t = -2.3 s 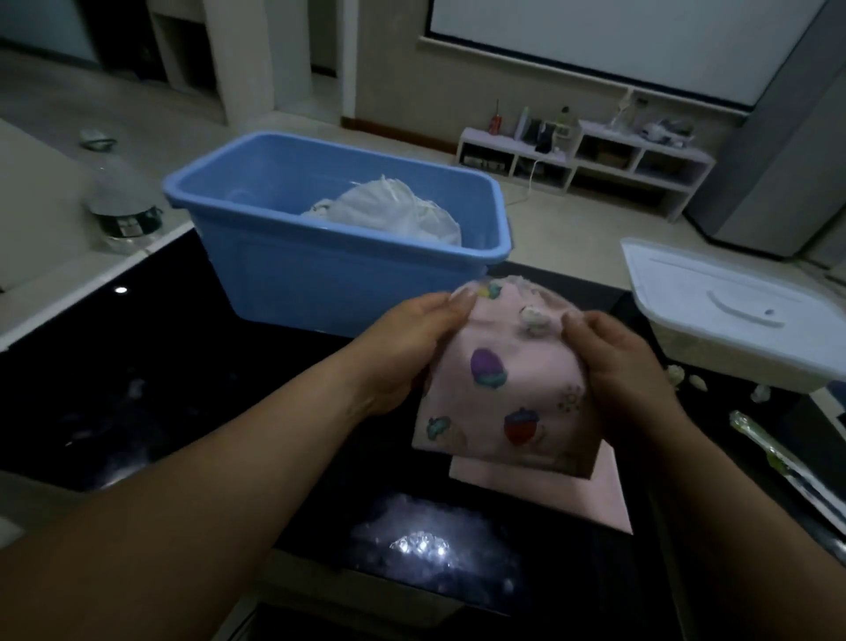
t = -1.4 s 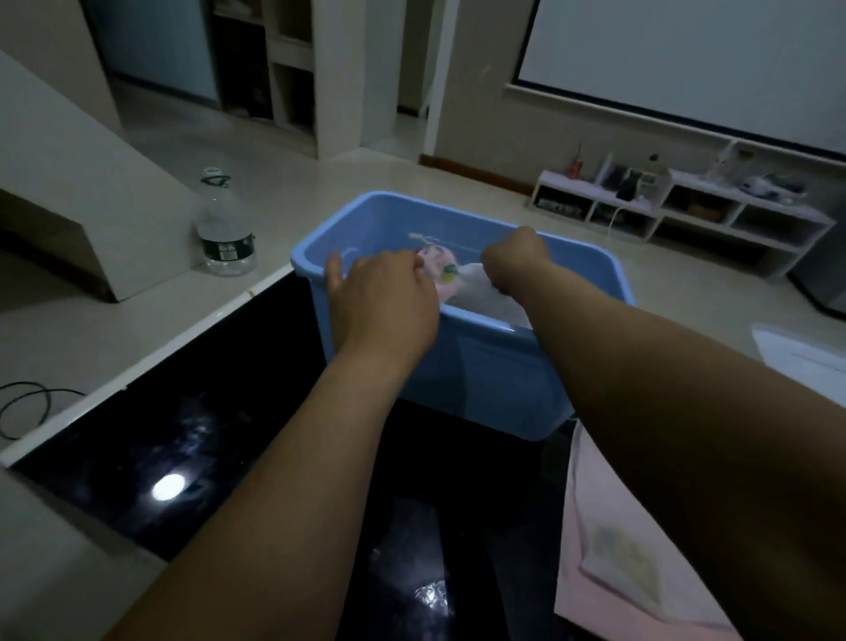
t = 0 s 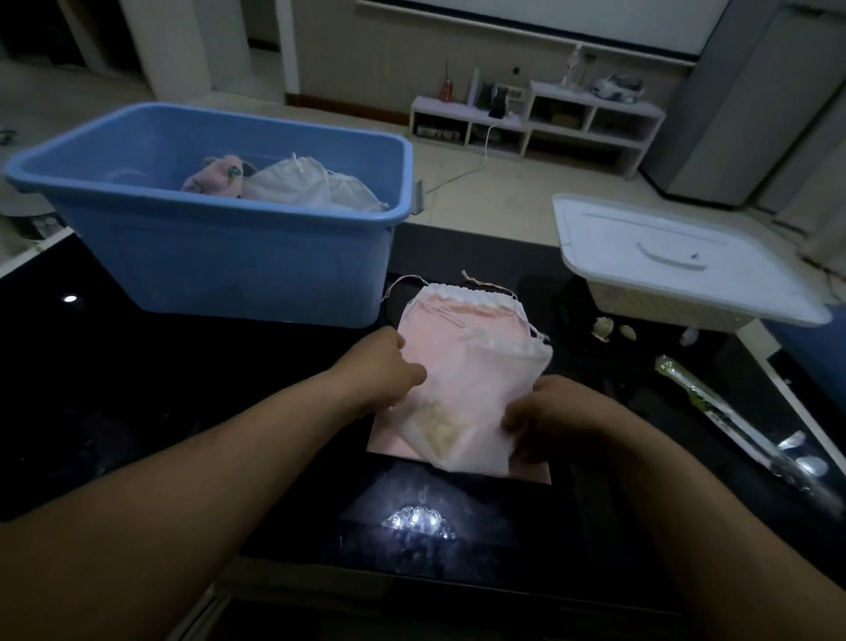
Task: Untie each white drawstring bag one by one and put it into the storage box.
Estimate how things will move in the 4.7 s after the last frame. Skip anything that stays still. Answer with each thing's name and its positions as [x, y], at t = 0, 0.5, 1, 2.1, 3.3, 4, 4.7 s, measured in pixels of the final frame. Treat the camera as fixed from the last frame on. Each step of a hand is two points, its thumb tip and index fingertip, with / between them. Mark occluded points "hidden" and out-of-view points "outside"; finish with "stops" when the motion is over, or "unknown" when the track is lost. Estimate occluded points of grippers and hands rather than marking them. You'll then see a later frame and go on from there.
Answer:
translucent white drawstring bag: [469, 403] [471, 403] [466, 451] [462, 455] [445, 496] [441, 493] [455, 485]
left hand: [421, 372]/[404, 345] [440, 348]/[438, 367] [438, 343]/[450, 358] [446, 311]/[431, 336] [469, 293]/[495, 327] [484, 302]/[487, 333] [466, 362]/[456, 373]
right hand: [512, 430]/[505, 424] [508, 439]/[489, 423] [499, 362]/[485, 367] [522, 338]/[514, 346] [450, 371]/[443, 389] [453, 373]/[452, 387] [473, 370]/[472, 378]

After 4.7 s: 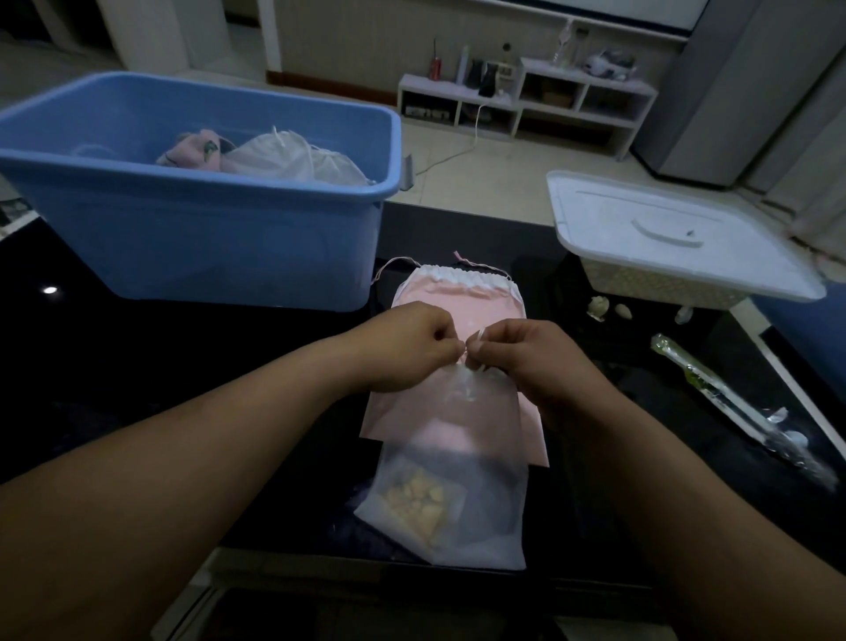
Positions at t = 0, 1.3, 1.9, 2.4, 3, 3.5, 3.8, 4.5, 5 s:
translucent white drawstring bag: [451, 469] [462, 469] [464, 470] [465, 474] [461, 465] [462, 466] [460, 469] [472, 463] [470, 427]
left hand: [460, 344]/[450, 356] [472, 360]/[458, 364] [479, 356]/[464, 355] [471, 356]/[448, 370] [463, 348]/[450, 360] [467, 350]/[457, 360] [460, 353]/[444, 358] [460, 350]/[452, 361] [434, 339]/[430, 356]
right hand: [467, 352]/[467, 360] [474, 347]/[476, 347] [469, 342]/[473, 345] [466, 343]/[467, 348] [467, 338]/[467, 339] [466, 339]/[466, 341] [462, 343]/[462, 345] [465, 337]/[466, 341] [500, 325]/[501, 332]

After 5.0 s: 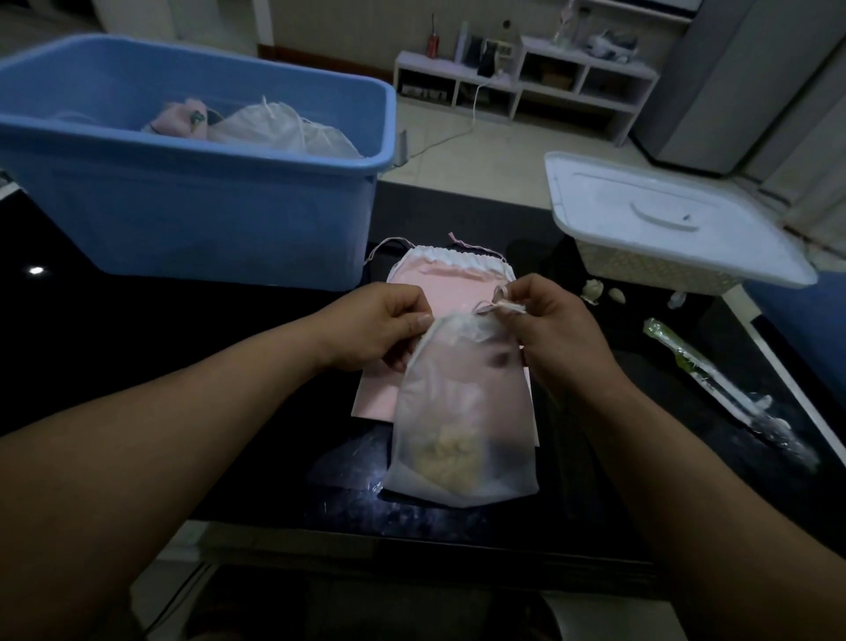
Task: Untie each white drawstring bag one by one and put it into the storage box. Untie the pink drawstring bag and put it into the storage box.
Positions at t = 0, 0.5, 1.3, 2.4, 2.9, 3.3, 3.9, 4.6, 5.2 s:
translucent white drawstring bag: [463, 410] [471, 407] [463, 340] [273, 127] stops
plain pink drawstring bag: [449, 297] [449, 297] [449, 297] [449, 297] [453, 344] [456, 340] [457, 439] [462, 440] [439, 435]
left hand: [428, 319]/[423, 336] [465, 322]/[447, 347] [435, 293]/[436, 329] [236, 57]/[255, 75] [410, 352]/[378, 322] [412, 361]/[385, 331] [420, 369]/[404, 345] [427, 288]/[432, 308] [406, 263]/[424, 275]
right hand: [494, 305]/[496, 312] [488, 300]/[487, 306] [494, 298]/[482, 324] [370, 92]/[376, 108] [510, 361]/[528, 371] [510, 356]/[521, 367] [516, 319]/[531, 351] [508, 306]/[493, 315] [528, 294]/[498, 298]

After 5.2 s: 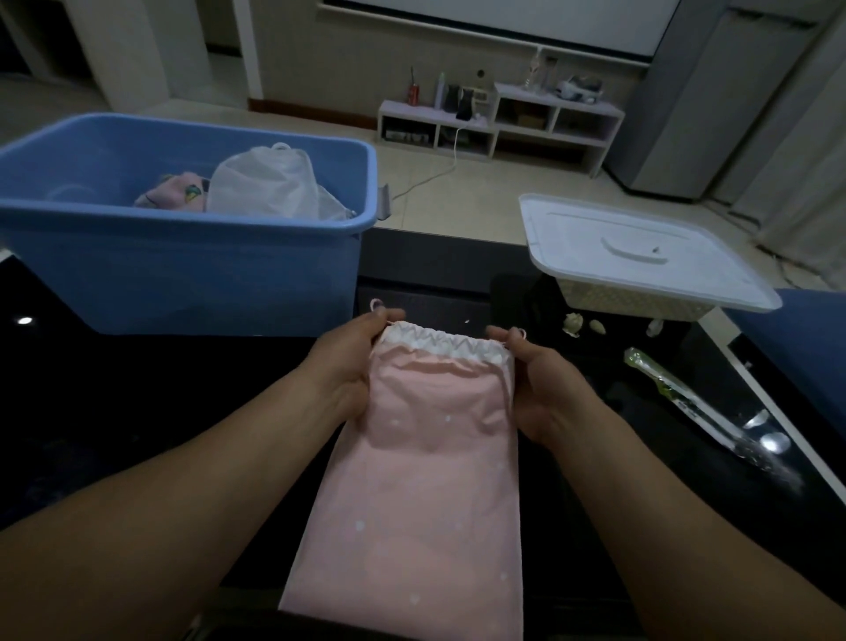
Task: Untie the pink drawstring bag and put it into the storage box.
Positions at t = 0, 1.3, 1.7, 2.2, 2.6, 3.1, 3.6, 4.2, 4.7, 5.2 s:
plain pink drawstring bag: [426, 482] [462, 527] [465, 526] [430, 528] [388, 544] [427, 520] [444, 525] [451, 526] [453, 521] [458, 517]
left hand: [390, 310]/[408, 320] [464, 301]/[464, 343] [461, 299]/[460, 337] [420, 274]/[432, 304] [435, 259]/[453, 277] [467, 350]/[464, 351] [456, 352]/[440, 365] [463, 376]/[452, 378] [456, 381]/[448, 379] [454, 380]/[442, 391]
right hand: [508, 333]/[480, 339] [452, 360]/[455, 351] [449, 356]/[439, 356] [447, 369]/[441, 389] [410, 385]/[404, 403] [462, 367]/[456, 383] [458, 368]/[459, 372] [463, 364]/[464, 369] [459, 367]/[457, 366] [452, 362]/[448, 360]

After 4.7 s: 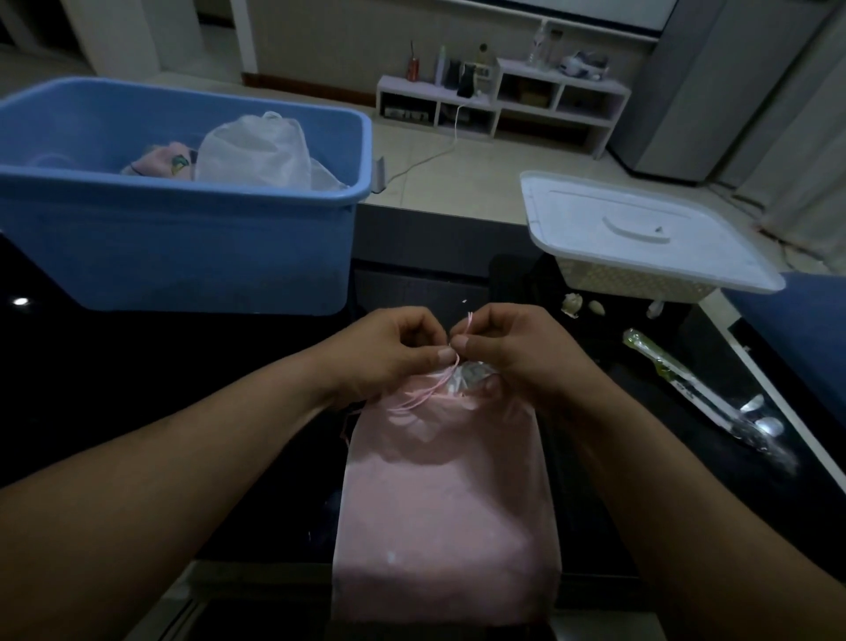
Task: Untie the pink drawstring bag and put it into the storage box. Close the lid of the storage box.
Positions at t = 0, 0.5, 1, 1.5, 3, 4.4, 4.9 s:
plain pink drawstring bag: [447, 497] [453, 493] [446, 490] [475, 499] [441, 461] [189, 152] [214, 176]
left hand: [452, 358]/[444, 357] [450, 358]/[438, 369] [447, 356]/[437, 357] [450, 340]/[442, 355] [413, 319]/[427, 368] [114, 131]/[130, 167] [287, 164]/[291, 164]
right hand: [455, 344]/[454, 343] [448, 339]/[445, 337] [450, 339]/[444, 344] [454, 330]/[452, 333] [491, 319]/[490, 330] [196, 182]/[218, 166] [285, 91]/[281, 104]

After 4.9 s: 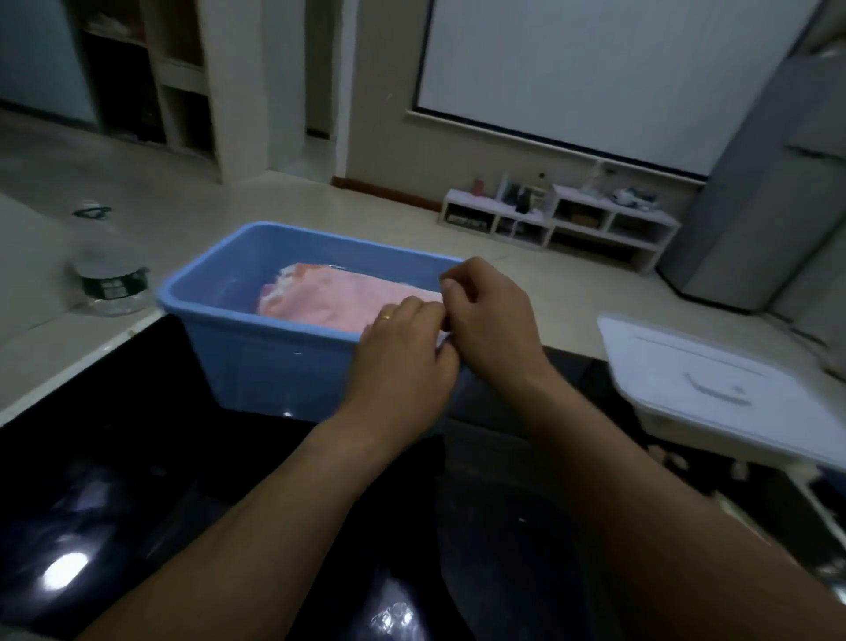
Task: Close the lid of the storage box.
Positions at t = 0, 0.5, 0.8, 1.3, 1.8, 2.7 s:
white storage box lid: [720, 390] [761, 392] [762, 375] [634, 234] [349, 182] [344, 274]
left hand: [447, 338]/[448, 336] [640, 379]/[617, 390] [636, 371]/[640, 365] [464, 246]/[471, 237] [163, 184]/[190, 177] [203, 266]/[209, 265]
right hand: [450, 279]/[444, 287] [680, 410]/[672, 380] [721, 382]/[711, 370] [795, 286]/[783, 290] [546, 247]/[523, 238] [478, 295]/[478, 290]

